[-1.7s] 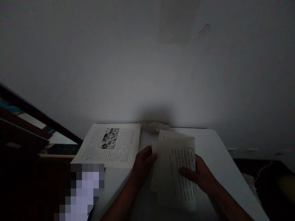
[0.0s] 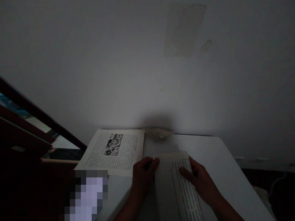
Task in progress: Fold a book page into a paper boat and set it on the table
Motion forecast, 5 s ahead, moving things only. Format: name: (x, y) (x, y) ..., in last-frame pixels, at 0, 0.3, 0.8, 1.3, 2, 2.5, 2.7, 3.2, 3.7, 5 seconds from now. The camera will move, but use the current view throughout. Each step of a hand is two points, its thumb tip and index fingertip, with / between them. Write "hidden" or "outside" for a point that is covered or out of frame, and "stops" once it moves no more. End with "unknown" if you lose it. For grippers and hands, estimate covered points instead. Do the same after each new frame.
printed book page: (176, 186) (174, 187) (173, 184) (173, 185) (180, 197) (178, 200) (176, 201) (177, 203) (176, 205) (180, 195)
left hand: (159, 159)/(155, 171) (158, 158)/(155, 169) (157, 158)/(155, 169) (156, 158)/(155, 169) (162, 165)/(160, 179) (160, 162)/(158, 175) (159, 161)/(156, 173) (158, 160)/(155, 173) (158, 161)/(156, 173) (163, 163)/(161, 170)
right hand: (181, 168)/(175, 158) (180, 168)/(174, 159) (179, 168)/(174, 160) (180, 169)/(174, 161) (182, 173)/(182, 168) (188, 168)/(186, 169) (188, 168)/(190, 173) (190, 165)/(189, 170) (191, 161)/(193, 169) (188, 166)/(184, 163)

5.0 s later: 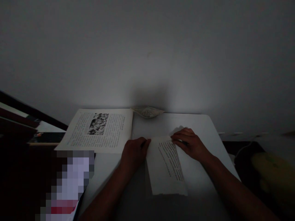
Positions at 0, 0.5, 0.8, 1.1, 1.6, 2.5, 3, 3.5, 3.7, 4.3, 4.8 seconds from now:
left hand: (150, 140)/(148, 147) (150, 139)/(148, 145) (150, 139)/(148, 145) (150, 139)/(148, 144) (150, 139)/(148, 145) (174, 153)/(177, 151) (172, 153)/(175, 148) (172, 150)/(175, 147) (172, 149)/(172, 148) (174, 147)/(172, 145) (174, 146)/(173, 145)
right hand: (174, 142)/(171, 139) (175, 144)/(171, 141) (176, 148)/(172, 140) (176, 153)/(172, 141) (177, 153)/(173, 145) (177, 154)/(173, 147) (176, 149)/(174, 142) (176, 158)/(173, 143) (176, 161)/(174, 142) (179, 180)/(176, 155) (182, 161)/(181, 155)

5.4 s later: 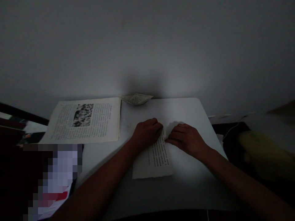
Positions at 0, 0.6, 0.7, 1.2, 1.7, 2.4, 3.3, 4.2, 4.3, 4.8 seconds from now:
left hand: (162, 129)/(161, 129) (162, 129)/(161, 128) (162, 129)/(161, 128) (162, 128)/(161, 128) (161, 129)/(161, 129) (160, 131)/(160, 130) (161, 131)/(158, 131) (159, 131)/(158, 131) (158, 133)/(158, 131) (157, 136)/(158, 134)
right hand: (167, 141)/(168, 140) (170, 160)/(172, 159) (171, 162)/(173, 161) (173, 172)/(177, 170) (169, 152)/(173, 153) (165, 123)/(169, 125) (165, 128)/(168, 130) (173, 170)/(174, 167) (172, 169)/(174, 166) (165, 133)/(165, 133)

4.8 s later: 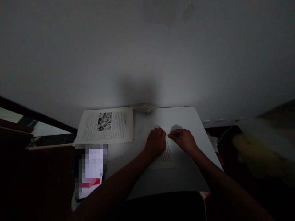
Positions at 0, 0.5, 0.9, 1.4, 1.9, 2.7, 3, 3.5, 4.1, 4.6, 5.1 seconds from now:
left hand: (164, 138)/(165, 136) (164, 139)/(165, 136) (163, 142)/(165, 137) (163, 141)/(165, 137) (163, 142)/(165, 138) (163, 142)/(165, 138) (163, 142)/(165, 138) (163, 143)/(165, 139) (163, 145)/(164, 143) (161, 150)/(164, 143) (166, 151)/(163, 145)
right hand: (170, 135)/(170, 135) (168, 126)/(170, 126) (169, 125)/(170, 126) (169, 129)/(166, 126) (170, 138)/(170, 138) (175, 155)/(175, 151) (170, 135)/(172, 135) (164, 126)/(167, 126) (145, 128)/(153, 123) (166, 132)/(163, 128) (168, 133)/(169, 129)

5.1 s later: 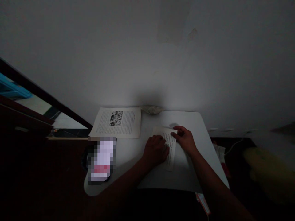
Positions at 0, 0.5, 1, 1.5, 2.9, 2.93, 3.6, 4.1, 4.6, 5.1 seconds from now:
printed book page: (164, 147) (166, 135) (161, 138) (163, 138) (165, 139) (165, 139) (167, 149) (165, 160) (166, 164) (167, 165)
left hand: (168, 149)/(166, 143) (163, 141)/(164, 140) (145, 137)/(147, 133) (147, 145)/(150, 140) (149, 145)/(146, 147) (149, 145)/(146, 146) (157, 144)/(156, 144) (158, 145)/(155, 150) (159, 147)/(156, 152) (159, 147)/(156, 154)
right hand: (172, 133)/(173, 129) (183, 130)/(179, 127) (174, 137)/(174, 136) (176, 143)/(176, 133) (176, 145)/(176, 150) (176, 145)/(176, 150) (172, 148)/(167, 150) (175, 149)/(174, 146) (179, 149)/(176, 149) (179, 149)/(176, 149)

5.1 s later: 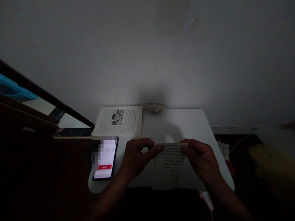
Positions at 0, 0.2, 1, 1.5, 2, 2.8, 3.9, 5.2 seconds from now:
printed book page: (168, 165) (168, 164) (166, 161) (163, 155) (160, 142) stops
left hand: (161, 146)/(157, 154) (161, 147)/(157, 154) (158, 146)/(155, 153) (157, 138)/(155, 143) (155, 130)/(154, 134) stops
right hand: (181, 148)/(178, 149) (181, 149)/(178, 147) (181, 148)/(179, 151) (173, 138)/(172, 143) (168, 129)/(167, 129) (166, 131)/(165, 128) (166, 134)/(166, 130) (168, 148)/(166, 133)

